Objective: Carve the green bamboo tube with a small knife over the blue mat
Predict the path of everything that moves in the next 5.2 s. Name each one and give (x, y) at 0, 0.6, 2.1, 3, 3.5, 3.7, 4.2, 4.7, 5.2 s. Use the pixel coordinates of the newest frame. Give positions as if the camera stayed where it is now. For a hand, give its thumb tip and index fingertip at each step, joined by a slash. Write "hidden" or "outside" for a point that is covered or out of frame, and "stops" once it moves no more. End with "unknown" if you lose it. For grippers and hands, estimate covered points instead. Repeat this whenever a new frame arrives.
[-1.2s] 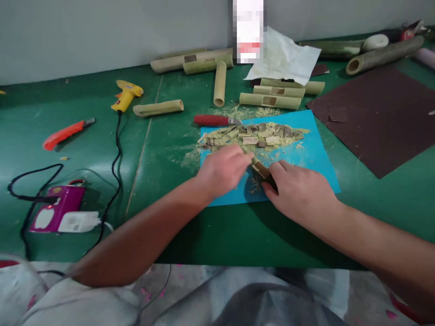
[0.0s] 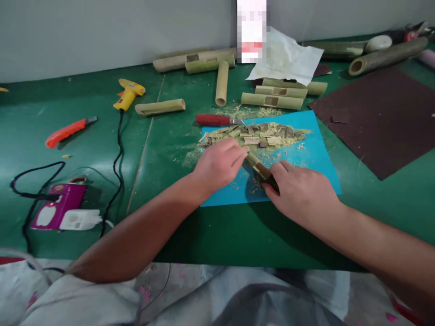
small dark folded sandpaper scrap: hidden hidden (233, 152) (242, 148) (241, 150) (240, 150) (239, 148) (237, 150) hidden
left hand: (252, 161)/(252, 160) (252, 160)/(253, 159) (247, 149)/(251, 151) (252, 157)/(251, 160) (251, 157)/(250, 160) (251, 157)/(251, 160) (250, 157)/(248, 160) (250, 156)/(250, 159) (253, 160)/(252, 163)

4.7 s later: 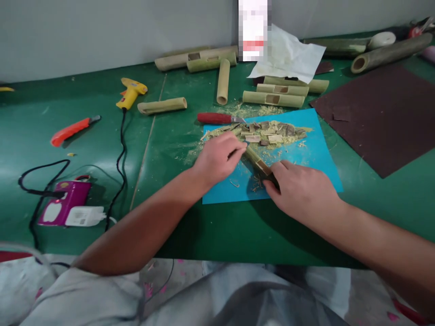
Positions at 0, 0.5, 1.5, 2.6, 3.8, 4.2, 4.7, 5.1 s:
left hand: (251, 154)/(251, 157) (254, 158)/(253, 161) (254, 159)/(253, 162) (253, 159)/(252, 163) (243, 145)/(249, 145) (245, 145)/(247, 145) (241, 147)/(243, 147) (242, 148)/(242, 149)

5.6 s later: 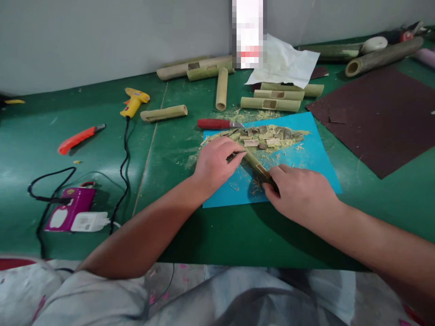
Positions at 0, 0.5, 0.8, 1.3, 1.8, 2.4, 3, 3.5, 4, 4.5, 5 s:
left hand: (244, 152)/(243, 154) (241, 154)/(241, 152) (244, 155)/(246, 155) (245, 159)/(247, 153) (251, 162)/(252, 163) (251, 163)/(254, 161) (254, 163)/(257, 160) (256, 165)/(256, 163) (254, 162)/(256, 159) (254, 161)/(255, 159) (244, 155)/(241, 155)
right hand: (269, 182)/(276, 184) (269, 181)/(275, 185) (270, 181)/(276, 185) (269, 181)/(275, 185) (269, 182)/(276, 184) (270, 182)/(277, 184) (271, 180)/(278, 185) (271, 180)/(278, 184) (272, 179)/(279, 183) (273, 177)/(281, 183) (326, 113)/(336, 102)

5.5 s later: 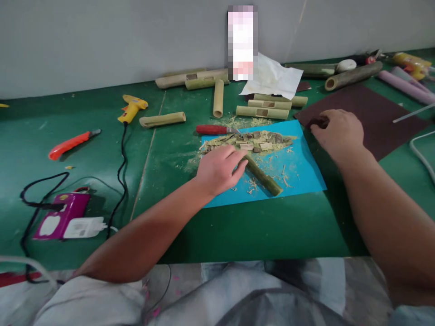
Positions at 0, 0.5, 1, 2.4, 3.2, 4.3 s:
small brown sandpaper piece with blue backing: (323, 121) (324, 122) (323, 123) (252, 175) (250, 164) (242, 149)
left hand: (245, 160)/(246, 153) (248, 163)/(249, 157) (250, 164)/(252, 158) (259, 184)/(258, 166) (253, 168)/(248, 166) (245, 158)/(249, 152)
right hand: (314, 125)/(320, 116) (314, 126)/(324, 121) (317, 127)/(324, 116) (261, 162)/(255, 142) (256, 172)/(252, 160) (260, 173)/(274, 173)

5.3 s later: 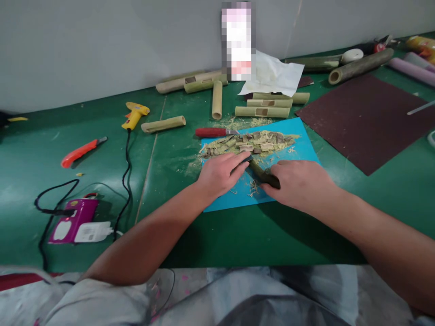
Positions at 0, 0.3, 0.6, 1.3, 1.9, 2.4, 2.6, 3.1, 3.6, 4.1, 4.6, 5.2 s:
small brown sandpaper piece with blue backing: (243, 163) (242, 163) (239, 161) (240, 162) (249, 162) (250, 169) (251, 166) (255, 166) (256, 170) (258, 175) (258, 178) (259, 168)
left hand: (246, 165)/(249, 154) (246, 163)/(248, 154) (243, 161)/(246, 151) (244, 161)/(247, 152) (244, 155)/(250, 153) (250, 159)/(253, 164) (251, 163)/(253, 155) (251, 166)/(248, 176) (252, 165)/(246, 179) (255, 173)/(245, 185) (258, 174)/(245, 190) (250, 167)/(244, 180)
right hand: (265, 182)/(276, 182) (265, 181)/(276, 181) (264, 180)/(276, 182) (264, 179)/(273, 182) (258, 175)/(258, 157) (256, 180)/(252, 155) (259, 175)/(256, 160) (260, 169)/(264, 176) (260, 167)/(268, 179) (259, 172)/(269, 185) (259, 175)/(269, 186) (258, 176)/(255, 169)

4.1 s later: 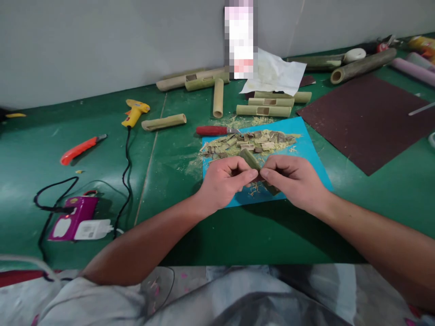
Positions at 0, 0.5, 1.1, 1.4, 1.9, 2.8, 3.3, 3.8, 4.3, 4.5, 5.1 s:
small brown sandpaper piece with blue backing: (259, 174) (260, 177) (260, 167) (261, 166) (261, 167) (256, 166) (255, 164) (255, 168) (254, 171) (256, 168) (258, 166)
left hand: (257, 172)/(246, 184) (259, 173)/(246, 188) (252, 165)/(245, 179) (260, 166)/(253, 183) (260, 168)/(253, 181) (251, 171)/(249, 154) (253, 172)/(257, 159) (261, 175)/(263, 173) (268, 178)/(257, 192) (269, 175)/(261, 187) (261, 171)/(261, 184)
right hand: (261, 171)/(270, 184) (261, 174)/(271, 186) (259, 175)/(256, 168) (260, 174)/(260, 171) (261, 174)/(264, 172) (262, 167)/(267, 176) (261, 170)/(268, 181) (258, 171)/(261, 161) (260, 170)/(263, 171) (261, 164)/(269, 174) (262, 162)/(273, 175)

